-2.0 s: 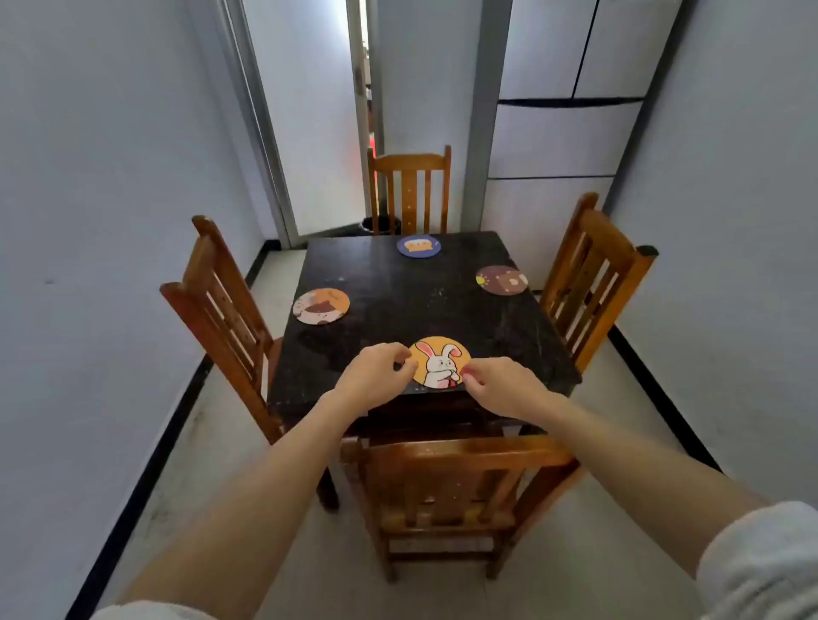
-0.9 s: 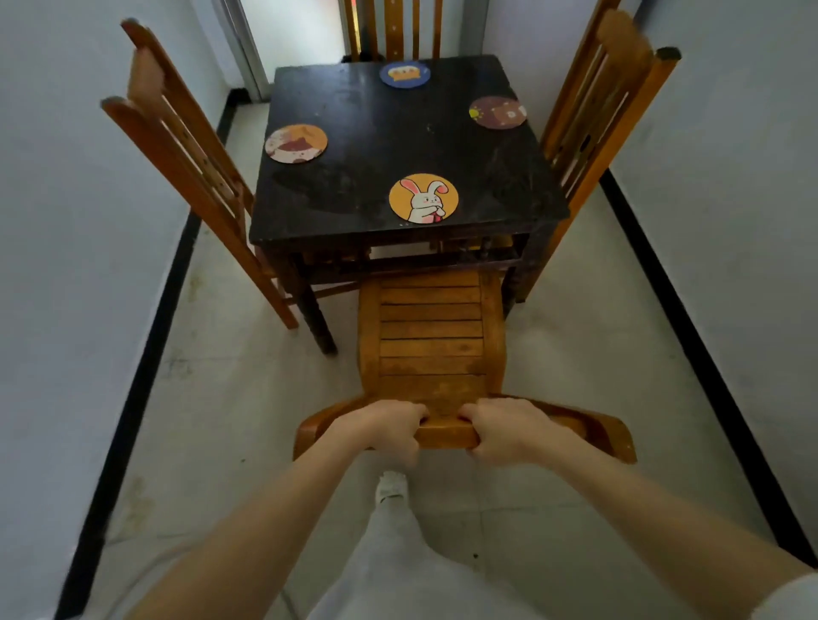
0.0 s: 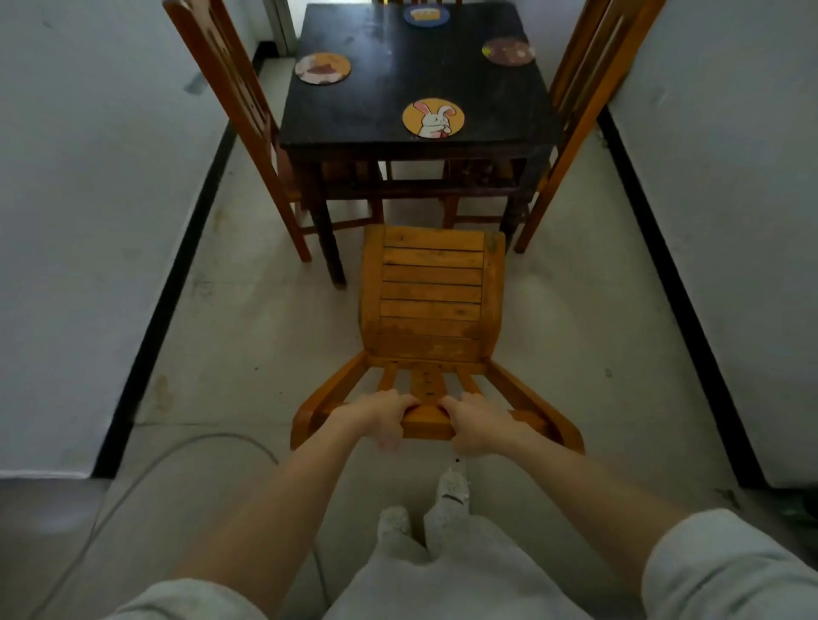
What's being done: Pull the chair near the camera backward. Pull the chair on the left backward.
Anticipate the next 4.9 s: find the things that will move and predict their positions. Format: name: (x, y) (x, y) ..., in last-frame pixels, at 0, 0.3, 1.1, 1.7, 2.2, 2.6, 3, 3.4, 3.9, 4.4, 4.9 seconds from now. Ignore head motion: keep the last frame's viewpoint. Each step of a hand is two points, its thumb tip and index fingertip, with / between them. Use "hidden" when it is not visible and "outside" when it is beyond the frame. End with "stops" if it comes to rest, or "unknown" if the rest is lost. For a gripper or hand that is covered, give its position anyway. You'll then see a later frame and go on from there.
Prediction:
wooden slat-back chair: (429, 345) (424, 386) (441, 453) (452, 491) (448, 492) (456, 511) (430, 432) stops
left hand: (391, 446)/(419, 405) (384, 509)/(416, 461) (403, 600)/(438, 545) outside/(449, 607) outside/(432, 618) outside (422, 518)/(420, 496) (253, 384)/(263, 379) (161, 263)/(174, 263) (81, 68)/(96, 71) outside
right hand: (448, 438)/(438, 411) (445, 496)/(431, 466) (477, 588)/(471, 563) outside outside outside (445, 513)/(449, 518) (306, 418)/(316, 425) (211, 284)/(218, 288) (176, 104)/(180, 109) outside

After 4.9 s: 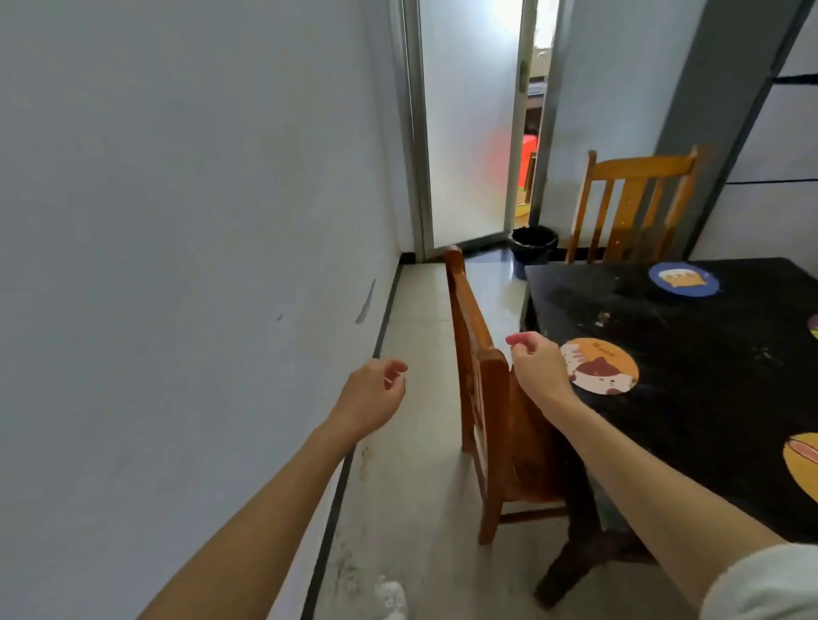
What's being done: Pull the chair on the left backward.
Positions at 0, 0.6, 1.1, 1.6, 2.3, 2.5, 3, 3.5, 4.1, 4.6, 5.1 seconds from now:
reddish wooden slat-back chair: (496, 409) (493, 397) (505, 396) (503, 402) (485, 365) (479, 354) (440, 338) (428, 299) (426, 277) (443, 251) (450, 226)
left hand: (402, 374)/(407, 366) (448, 295)/(468, 263) (455, 301)/(463, 310) (449, 299)/(461, 313) (443, 256)/(450, 267) (443, 247)/(450, 269) (429, 248)/(434, 253) (426, 222)/(426, 231) (436, 215)/(431, 221) (463, 199)/(459, 204) (466, 179)/(461, 185)
right hand: (513, 339)/(503, 337) (455, 318)/(458, 320) (458, 313)/(465, 322) (457, 324)/(468, 330) (436, 279)/(440, 298) (430, 262)/(436, 282) (419, 251)/(416, 263) (417, 230)/(410, 228) (421, 213)/(420, 218) (452, 194)/(447, 200) (455, 179)/(451, 185)

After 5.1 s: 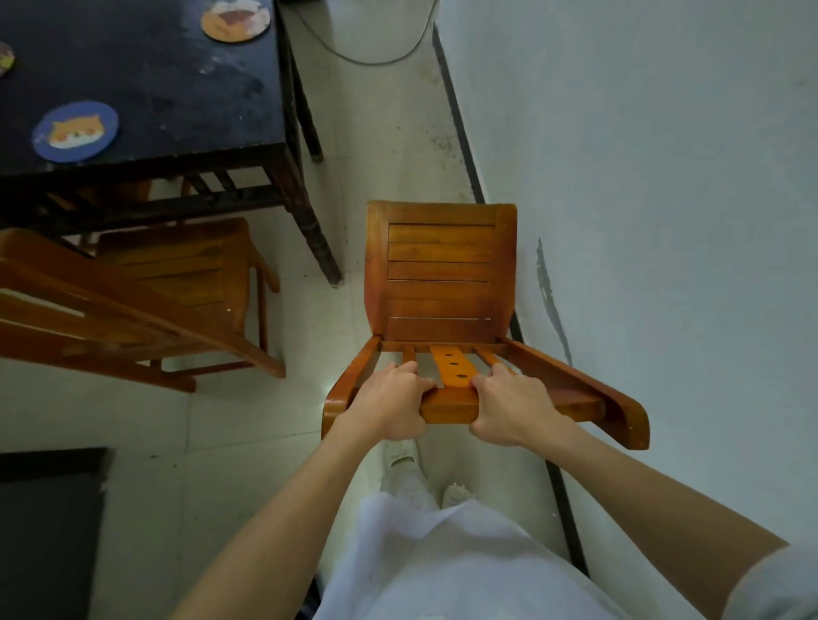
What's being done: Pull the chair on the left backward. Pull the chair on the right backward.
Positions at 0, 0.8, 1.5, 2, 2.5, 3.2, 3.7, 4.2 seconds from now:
reddish wooden slat-back chair: (444, 326) (454, 406) (460, 453) (469, 461) (469, 471) (478, 513) (404, 400) (404, 400)
left hand: (427, 412)/(441, 392) (495, 595)/(497, 553) outside/(491, 616) outside/(516, 605) outside outside (296, 542)/(299, 508) (97, 424)/(113, 399)
right hand: (464, 409)/(472, 393) (542, 558)/(540, 529) outside/(562, 616) outside/(550, 616) outside outside (375, 551)/(377, 542) (195, 442)/(200, 433)

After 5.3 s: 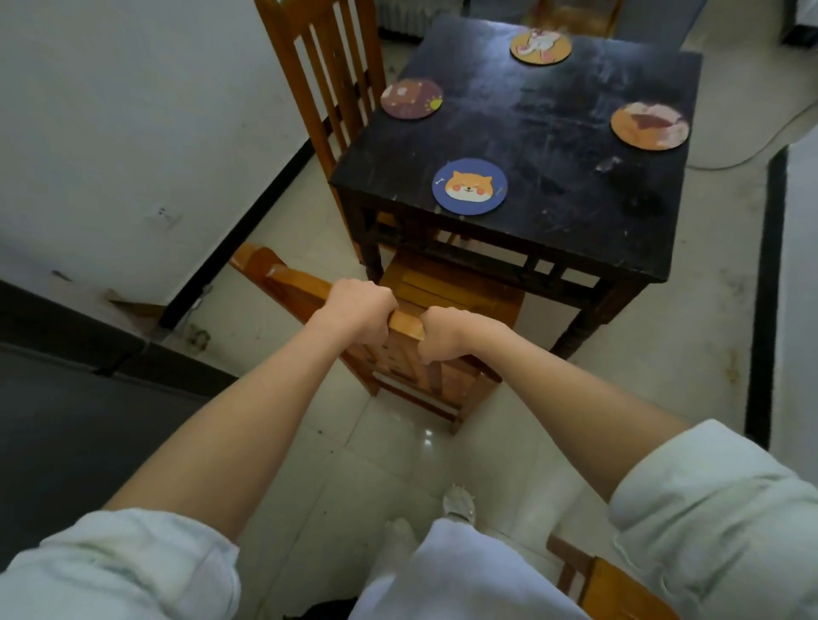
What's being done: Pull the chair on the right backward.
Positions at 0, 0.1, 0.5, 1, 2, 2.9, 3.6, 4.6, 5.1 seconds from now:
wooden slat-back chair: (422, 335) (423, 335) (415, 348) (389, 392) (330, 456) (199, 573) outside outside outside
left hand: (390, 325)/(388, 323) (388, 326)/(385, 325) (361, 372)/(359, 374) (306, 457)/(309, 467) (182, 565)/(191, 542) outside outside outside outside
right hand: (418, 354)/(421, 340) (418, 358)/(419, 344) (398, 411)/(397, 403) (352, 509)/(339, 481) outside outside outside outside outside

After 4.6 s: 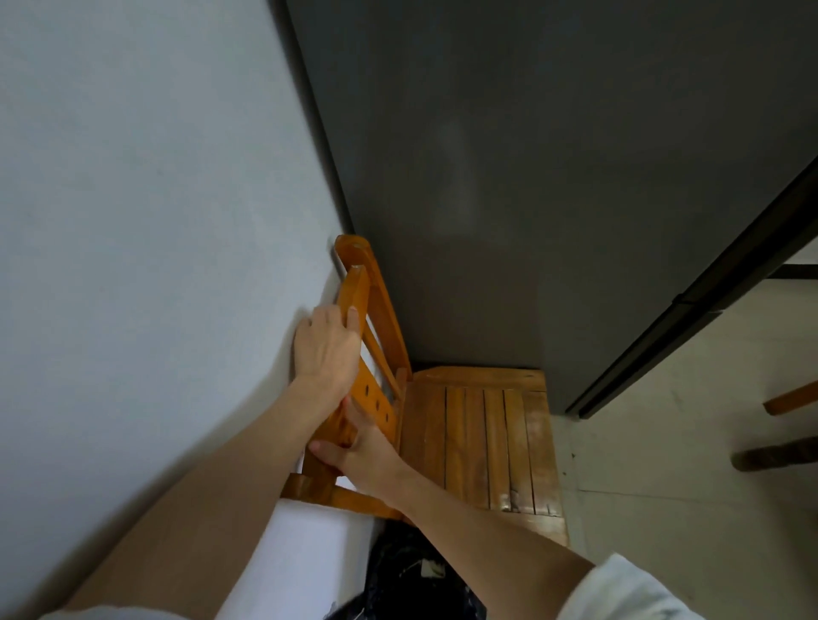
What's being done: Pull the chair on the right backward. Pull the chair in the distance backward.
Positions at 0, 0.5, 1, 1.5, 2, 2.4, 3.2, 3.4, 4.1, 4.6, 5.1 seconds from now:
wooden slat-back chair: (422, 422) (421, 426) (643, 401) stops
wooden chair with black-capped post: (795, 399) (795, 399) (795, 399) (795, 399) (795, 399) (795, 399) outside outside outside outside outside
left hand: (361, 342)/(350, 301) (393, 389)/(385, 330) (678, 422)/(665, 401) outside outside outside outside outside outside outside outside
right hand: (309, 438)/(344, 385) (471, 462)/(459, 455) (758, 474)/(723, 462) outside outside outside outside outside outside outside outside

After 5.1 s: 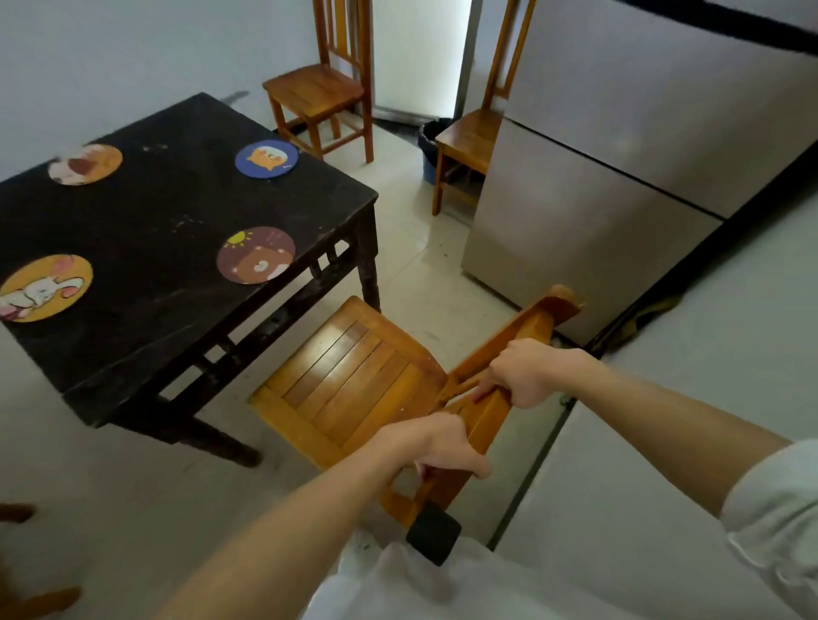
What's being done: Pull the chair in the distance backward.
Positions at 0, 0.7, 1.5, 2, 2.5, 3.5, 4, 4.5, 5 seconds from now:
wooden chair with black-capped post: (403, 409) (429, 402) (425, 416) (422, 427) (372, 504) (258, 606) outside outside outside
left hand: (485, 469)/(463, 451) (507, 445)/(483, 431) (496, 487)/(484, 420) (463, 533)/(471, 459) outside/(359, 611) outside outside outside outside
right hand: (489, 400)/(468, 395) (523, 384)/(499, 376) (501, 367)/(527, 369) (490, 405)/(505, 410) (401, 552)/(423, 569) outside outside outside outside

